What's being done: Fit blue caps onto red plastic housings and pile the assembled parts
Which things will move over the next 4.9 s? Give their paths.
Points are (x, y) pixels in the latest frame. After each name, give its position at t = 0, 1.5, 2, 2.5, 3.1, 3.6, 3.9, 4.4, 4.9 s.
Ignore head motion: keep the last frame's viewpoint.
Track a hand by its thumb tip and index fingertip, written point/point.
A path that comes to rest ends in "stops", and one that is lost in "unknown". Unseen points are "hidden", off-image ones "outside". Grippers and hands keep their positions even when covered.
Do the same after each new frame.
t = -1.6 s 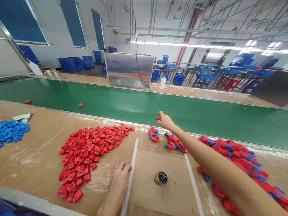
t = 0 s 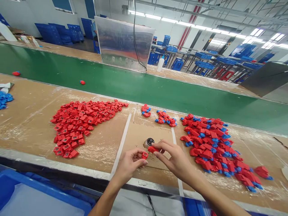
red part with blue cap: (153, 149) (254, 166) (255, 172) stops
red square housing: (145, 155) (249, 164) (249, 168) stops
red square housing: hidden hidden (126, 122) (134, 144) (140, 151) (140, 153) stops
red part with blue cap: hidden hidden (160, 113) (159, 124) (157, 141) (153, 142) (154, 142) (152, 140) (151, 141)
left hand: (148, 162)/(147, 157) (125, 106)/(123, 107) (127, 124)/(127, 123) (137, 148)/(136, 145) (143, 155)/(143, 152) (143, 156)/(143, 154) stops
right hand: (155, 151)/(151, 148) (263, 166)/(259, 172) (161, 120)/(157, 118) (173, 136)/(168, 138) (158, 144)/(154, 138) (156, 145)/(155, 146) (156, 144)/(155, 144) (153, 141)/(152, 141) (152, 142)/(151, 142)

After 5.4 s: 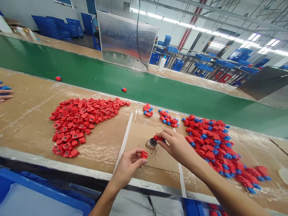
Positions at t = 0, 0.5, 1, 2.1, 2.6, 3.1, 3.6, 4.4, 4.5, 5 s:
white squeeze bottle with blue nozzle: hidden hidden hidden outside outside (9, 131) (135, 147) (141, 138) stops
red square housing: (144, 154) (147, 157) (145, 161) hidden hidden hidden hidden hidden hidden hidden
red part with blue cap: (158, 138) (153, 155) (150, 161) hidden hidden hidden hidden hidden hidden hidden
left hand: (147, 160)/(147, 154) (149, 161)/(152, 155) (147, 166)/(151, 165) outside outside (35, 135)/(24, 126) (125, 160)/(124, 145) (132, 149)/(130, 134) (133, 149)/(131, 133) (134, 149)/(133, 133)
right hand: (158, 140)/(157, 139) (154, 157)/(151, 155) (152, 162)/(149, 165) unknown

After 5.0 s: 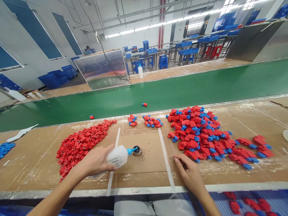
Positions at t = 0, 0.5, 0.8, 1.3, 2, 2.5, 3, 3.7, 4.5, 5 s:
white squeeze bottle with blue nozzle: (118, 157) (118, 156) (117, 156) (118, 156) (66, 170) outside (27, 163) stops
red part with blue cap: (144, 104) (144, 104) (144, 104) (144, 104) (150, 104) (148, 112) (147, 154) (157, 148) (110, 155) (106, 157)
red square housing: hidden hidden hidden hidden hidden hidden hidden (118, 134) (136, 169) (136, 169)
left hand: (115, 167)/(116, 152) (116, 167)/(116, 153) (115, 167)/(115, 154) (115, 167)/(115, 153) (65, 169)/(73, 158) (8, 154)/(5, 157) (66, 135)/(66, 133) (120, 134)/(121, 133) (138, 173)/(138, 167) (138, 173)/(138, 167)
right hand: (175, 159)/(171, 157) (176, 159)/(172, 157) (175, 159)/(172, 157) (174, 158)/(170, 158) (154, 104)/(155, 104) (159, 108)/(160, 112) (167, 156)/(168, 155) (170, 156)/(169, 150) (143, 153)/(142, 150) (142, 154)/(140, 151)

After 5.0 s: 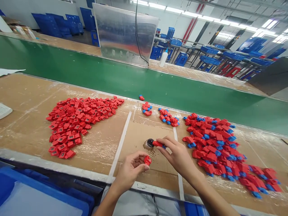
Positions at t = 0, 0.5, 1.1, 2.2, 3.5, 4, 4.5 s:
red part with blue cap: (158, 144) (156, 149) (152, 158) hidden hidden hidden hidden
red part with blue cap: (141, 98) (141, 98) (141, 98) (141, 98) (180, 128) (176, 142) (159, 141)
red square housing: hidden hidden hidden hidden (109, 133) (140, 151) (142, 155)
left hand: (149, 166)/(149, 158) (148, 163)/(148, 157) (149, 164)/(151, 157) (104, 120)/(99, 117) (112, 135)/(112, 129) (141, 154)/(141, 146) (144, 158)/(145, 153)
right hand: (159, 146)/(156, 142) (158, 152)/(154, 147) (154, 162)/(149, 159) (250, 161)/(249, 164) (178, 137)/(176, 136) (171, 146)/(168, 142) (160, 146)/(157, 142)

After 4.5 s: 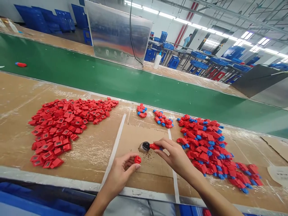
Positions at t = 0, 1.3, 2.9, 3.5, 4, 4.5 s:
red part with blue cap: (156, 146) (154, 144) (155, 162) hidden hidden hidden
red square housing: (138, 160) (138, 161) (154, 162) hidden hidden hidden
red square housing: hidden hidden hidden hidden (103, 132) (117, 150)
right hand: (156, 150)/(153, 145) (154, 149)/(152, 144) (163, 164)/(160, 159) (247, 154)/(242, 156) (170, 124)/(167, 120) (156, 120)/(155, 118)

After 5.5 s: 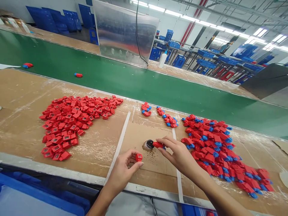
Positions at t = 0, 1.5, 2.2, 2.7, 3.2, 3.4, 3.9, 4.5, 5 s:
red square housing: (139, 157) (140, 161) (139, 162) (241, 155) hidden hidden hidden hidden hidden
red part with blue cap: (158, 145) (146, 160) (143, 162) (249, 161) hidden hidden hidden hidden hidden
red square housing: hidden hidden hidden hidden (106, 121) (116, 136) (126, 147) (137, 158) (138, 160)
red part with blue cap: hidden hidden hidden hidden hidden hidden (176, 117) (160, 145) (158, 146)
left hand: (142, 162)/(141, 159) (142, 167)/(146, 159) (141, 166)/(144, 167) (107, 116)/(105, 112) (109, 123)/(109, 118) (122, 136)/(120, 133) (130, 151)/(128, 146) (139, 163)/(140, 154) (142, 166)/(141, 164)
right hand: (160, 147)/(155, 142) (148, 163)/(142, 158) (146, 164)/(141, 164) (251, 163)/(247, 154) (265, 156)/(253, 151) (199, 128)/(195, 123) (175, 118)/(173, 115) (161, 147)/(158, 143) (159, 148)/(156, 144)

